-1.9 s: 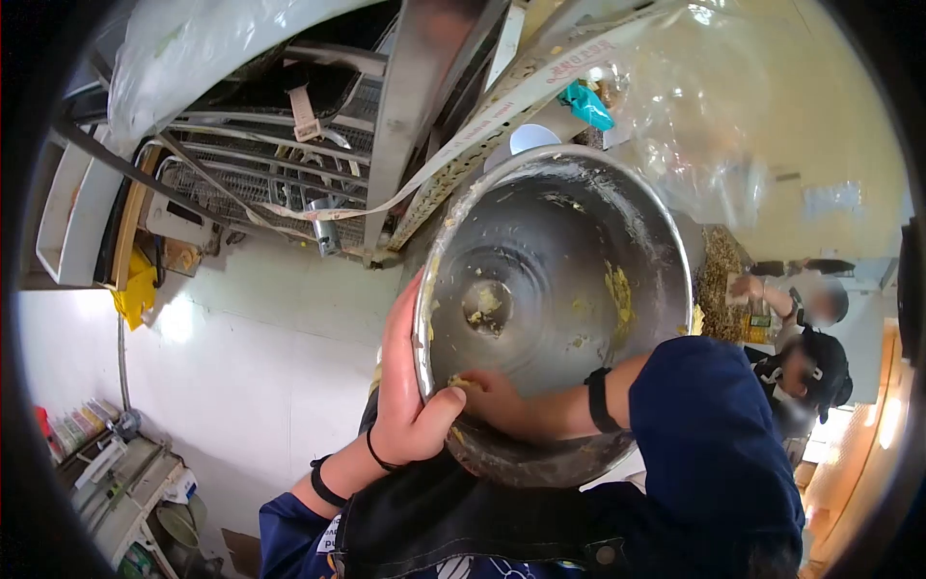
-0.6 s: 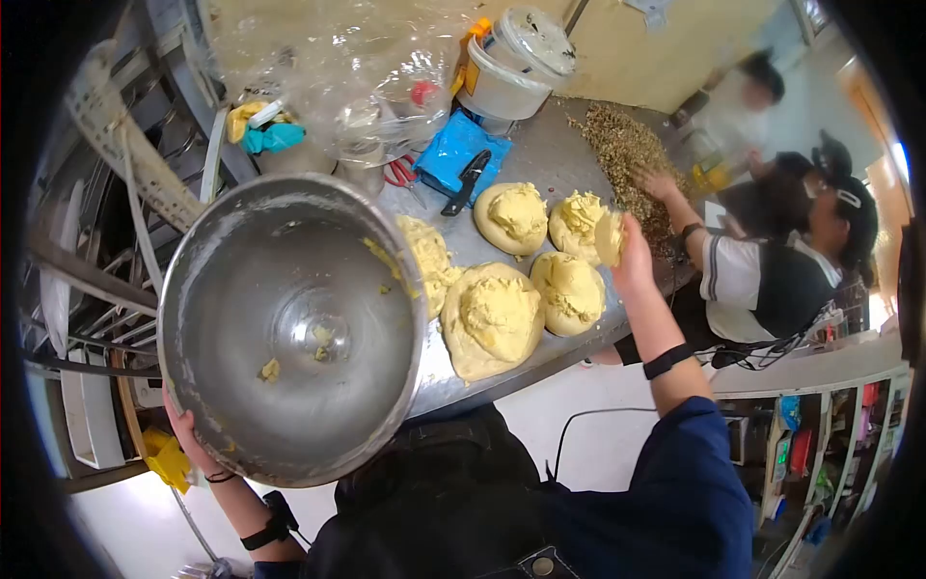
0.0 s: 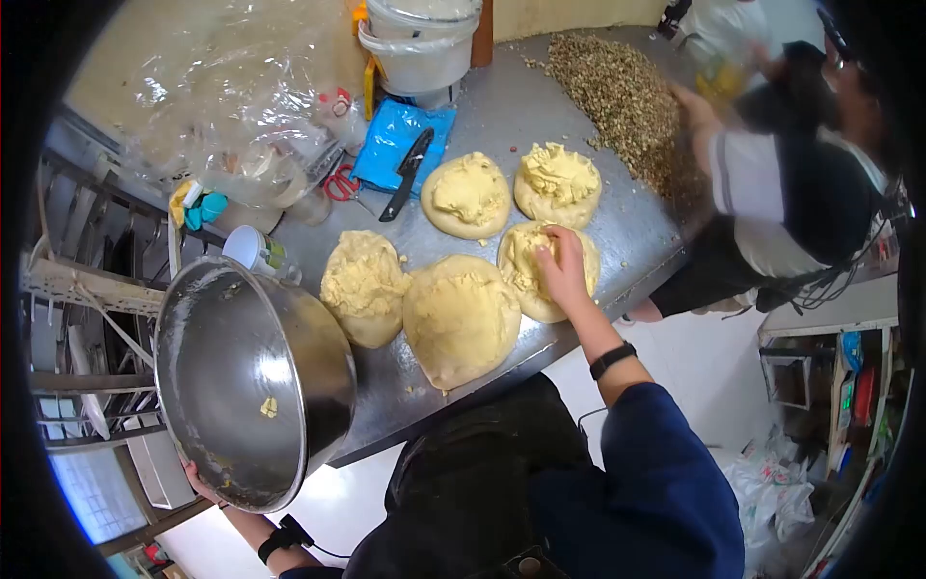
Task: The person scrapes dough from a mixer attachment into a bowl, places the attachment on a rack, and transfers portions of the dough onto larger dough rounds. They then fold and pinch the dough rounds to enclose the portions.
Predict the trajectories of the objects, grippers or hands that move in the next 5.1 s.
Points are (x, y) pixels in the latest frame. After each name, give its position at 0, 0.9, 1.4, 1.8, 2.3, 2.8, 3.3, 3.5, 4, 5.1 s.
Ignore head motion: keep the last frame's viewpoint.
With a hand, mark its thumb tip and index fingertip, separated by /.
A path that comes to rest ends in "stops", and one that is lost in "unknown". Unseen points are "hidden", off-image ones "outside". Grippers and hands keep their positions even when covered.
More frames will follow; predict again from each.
large steel mixing bowl: (253, 384) (260, 375) (224, 395) (204, 403) (244, 385) (273, 374) (259, 379) (259, 378) (253, 372) (235, 522)
small scrap of yellow dough: hidden hidden (270, 398) (230, 410) (159, 428) (439, 333) (462, 290) (451, 288) hidden hidden
left hand: (190, 462)/(193, 436) (198, 465)/(182, 435) (205, 461)/(184, 434) (203, 464)/(176, 436) (196, 462)/(185, 434) (193, 462)/(183, 435) (190, 464)/(181, 435) (196, 468)/(186, 441) (207, 478)/(190, 452) outside/(233, 573)
right hand: (539, 249)/(546, 233) (336, 259)/(352, 211) (274, 410)/(274, 394) (277, 442)/(279, 434) (163, 447)/(172, 440) (443, 320)/(434, 295) (461, 304)/(471, 301) (456, 300)/(469, 302) (313, 302)/(307, 276) (224, 493)/(207, 456)

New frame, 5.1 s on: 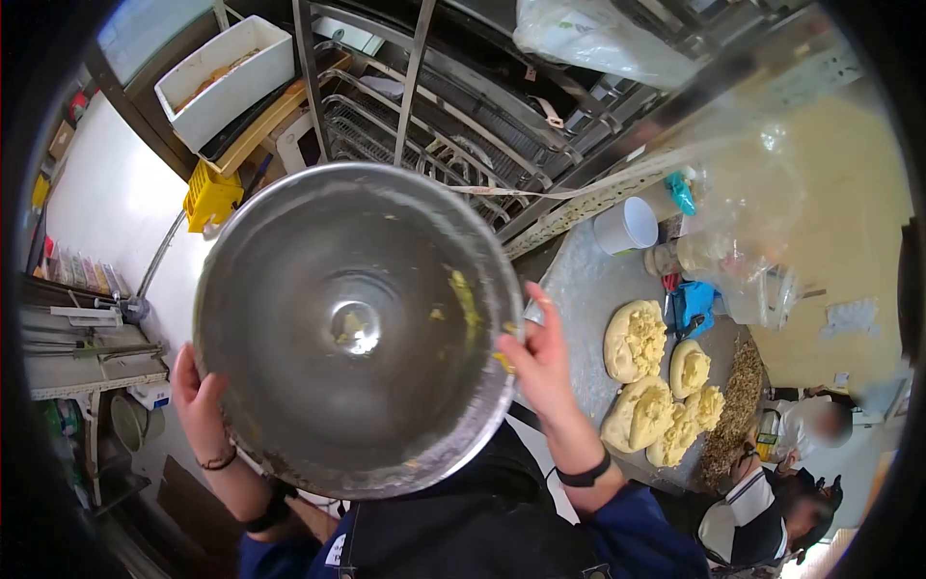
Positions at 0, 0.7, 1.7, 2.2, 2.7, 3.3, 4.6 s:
large steel mixing bowl: (359, 330) (337, 338) (383, 303) (373, 314) (383, 334) (390, 326) hidden
left hand: (211, 372)/(198, 339) (262, 369)/(263, 363) (353, 331)/(351, 332) (351, 349)/(348, 355) (373, 372)/(375, 374) (373, 363)/(372, 370) (662, 416)/(668, 405)
right hand: (499, 339)/(531, 286) (417, 354)/(422, 330) (538, 391)/(537, 375) (537, 393)/(532, 381) (552, 407)/(545, 396) (603, 440)/(605, 426) (662, 419)/(674, 408)

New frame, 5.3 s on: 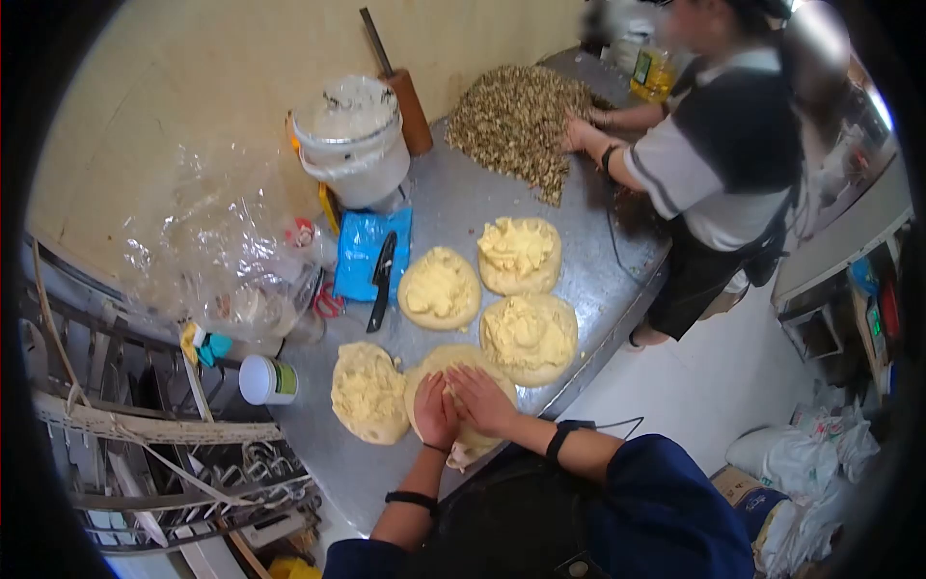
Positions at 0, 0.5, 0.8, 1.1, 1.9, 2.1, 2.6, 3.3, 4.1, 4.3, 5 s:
large dough round with filling: (460, 398) (461, 399) (460, 400) (459, 400) (468, 415) (467, 414) (459, 397) (458, 400) (455, 405) stops
left hand: (447, 396)/(444, 378) (432, 430)/(412, 409) (451, 453)/(444, 448) (465, 453)/(466, 450) (461, 495)/(459, 479) (462, 490)/(454, 476) (502, 429)/(486, 419) (484, 461)/(487, 432) (466, 485)/(467, 479) (458, 480)/(450, 457) (482, 474)/(478, 469)
right hand: (457, 411)/(448, 379) (497, 417)/(490, 389) (506, 415)/(508, 407) (500, 399)/(506, 413) (531, 435)/(523, 437) (530, 438)/(531, 436) (481, 431)/(488, 424) (495, 454)/(511, 466) (493, 395)/(503, 415) (495, 430)/(508, 430) (482, 387)/(494, 375)

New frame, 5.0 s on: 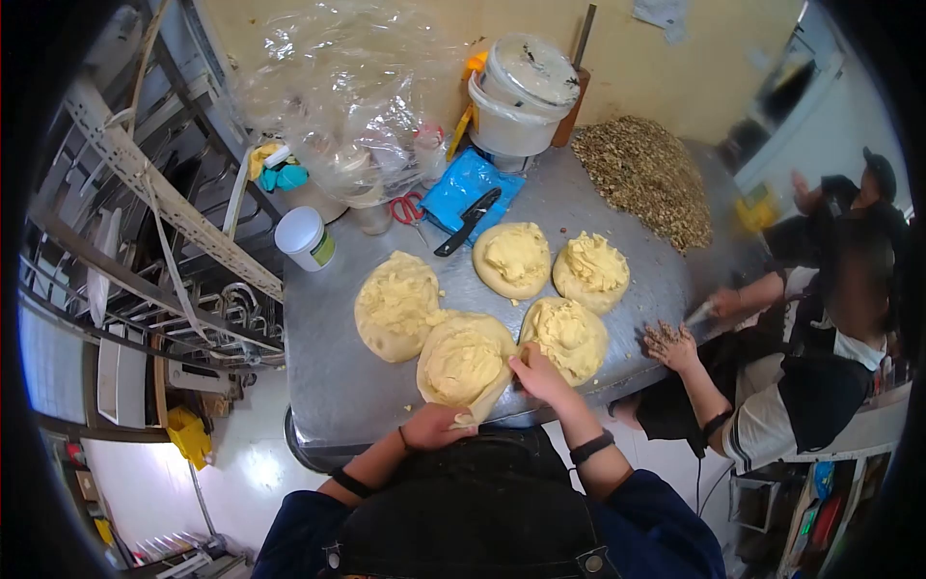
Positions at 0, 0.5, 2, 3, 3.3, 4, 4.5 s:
left hand: (475, 430)/(470, 425) (463, 405)/(457, 389) (484, 395)/(487, 382) (427, 383)/(427, 381) (397, 397)/(404, 385) (438, 368)/(434, 358) (428, 347)/(426, 337)
right hand: (508, 358)/(520, 355) (495, 377)/(491, 357) (465, 399)/(467, 370) (477, 373)/(480, 369) (479, 381)/(481, 374) (471, 382)/(472, 368) (477, 379)/(478, 376)

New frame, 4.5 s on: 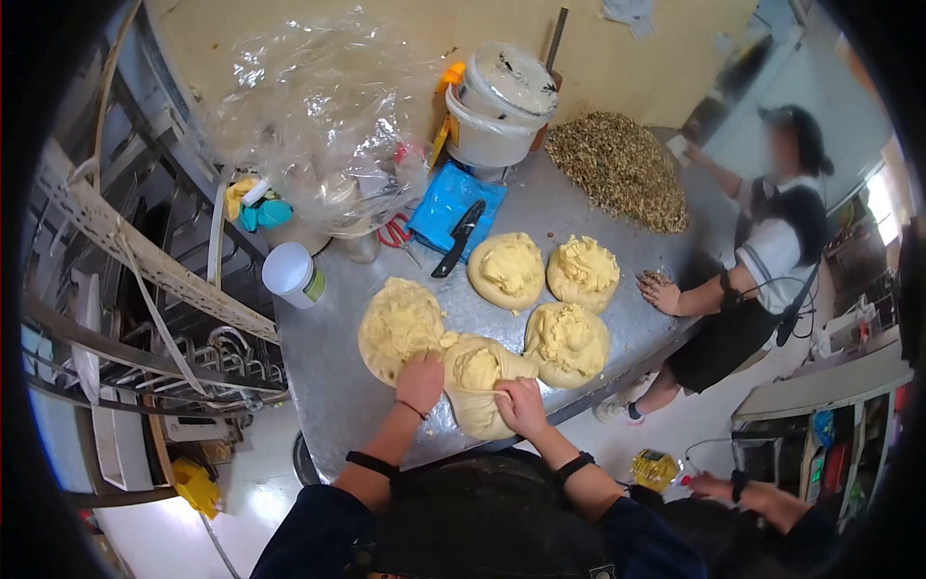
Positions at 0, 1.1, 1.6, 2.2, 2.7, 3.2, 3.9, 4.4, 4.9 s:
large dough round with filling: (485, 384) (483, 386) (494, 385) (511, 367) (502, 379) (505, 376) (499, 386) (494, 385) (489, 382)
left hand: (441, 370)/(437, 360) (448, 379)/(439, 379) (444, 374)/(438, 369) (519, 398)/(509, 367) (514, 388)/(513, 384) (503, 383)/(494, 373) (494, 380)/(482, 381) (504, 395)/(484, 371) (500, 393)/(491, 372)
right hand: (498, 395)/(498, 392) (498, 398)/(498, 390) (512, 404)/(511, 396) (507, 394)/(507, 377) (462, 329)/(458, 320) (482, 335)/(483, 324) (519, 417)/(540, 376) (515, 414)/(518, 400) (506, 406)/(505, 388)

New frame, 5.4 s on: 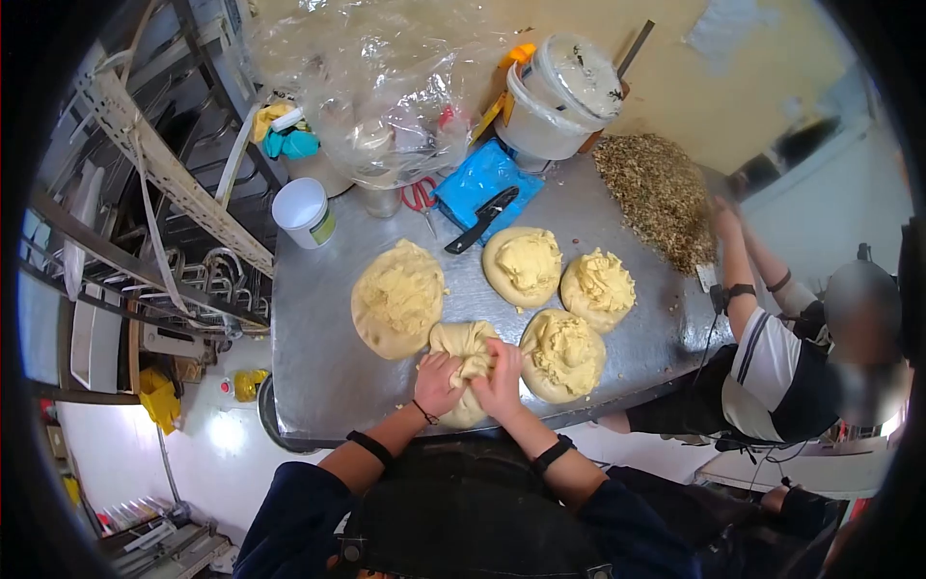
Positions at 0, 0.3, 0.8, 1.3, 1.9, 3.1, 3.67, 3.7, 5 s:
large dough round with filling: (464, 372) (464, 371) (461, 371) (461, 371) (465, 378) (476, 378) stops
left hand: (468, 380)/(461, 366) (473, 378)/(464, 366) (473, 377)/(464, 358) (433, 367)/(424, 345) (416, 371)/(419, 356) (440, 399)/(429, 381) (444, 387)/(452, 370) (443, 387)/(450, 371) (505, 391)/(493, 378)
right hand: (470, 372)/(489, 340) (463, 357)/(472, 353) (464, 337)/(469, 333) (443, 399)/(448, 352) (447, 385)/(460, 383) (460, 385)/(468, 379) (444, 395)/(460, 363) (443, 393)/(460, 364) (536, 399)/(540, 380)

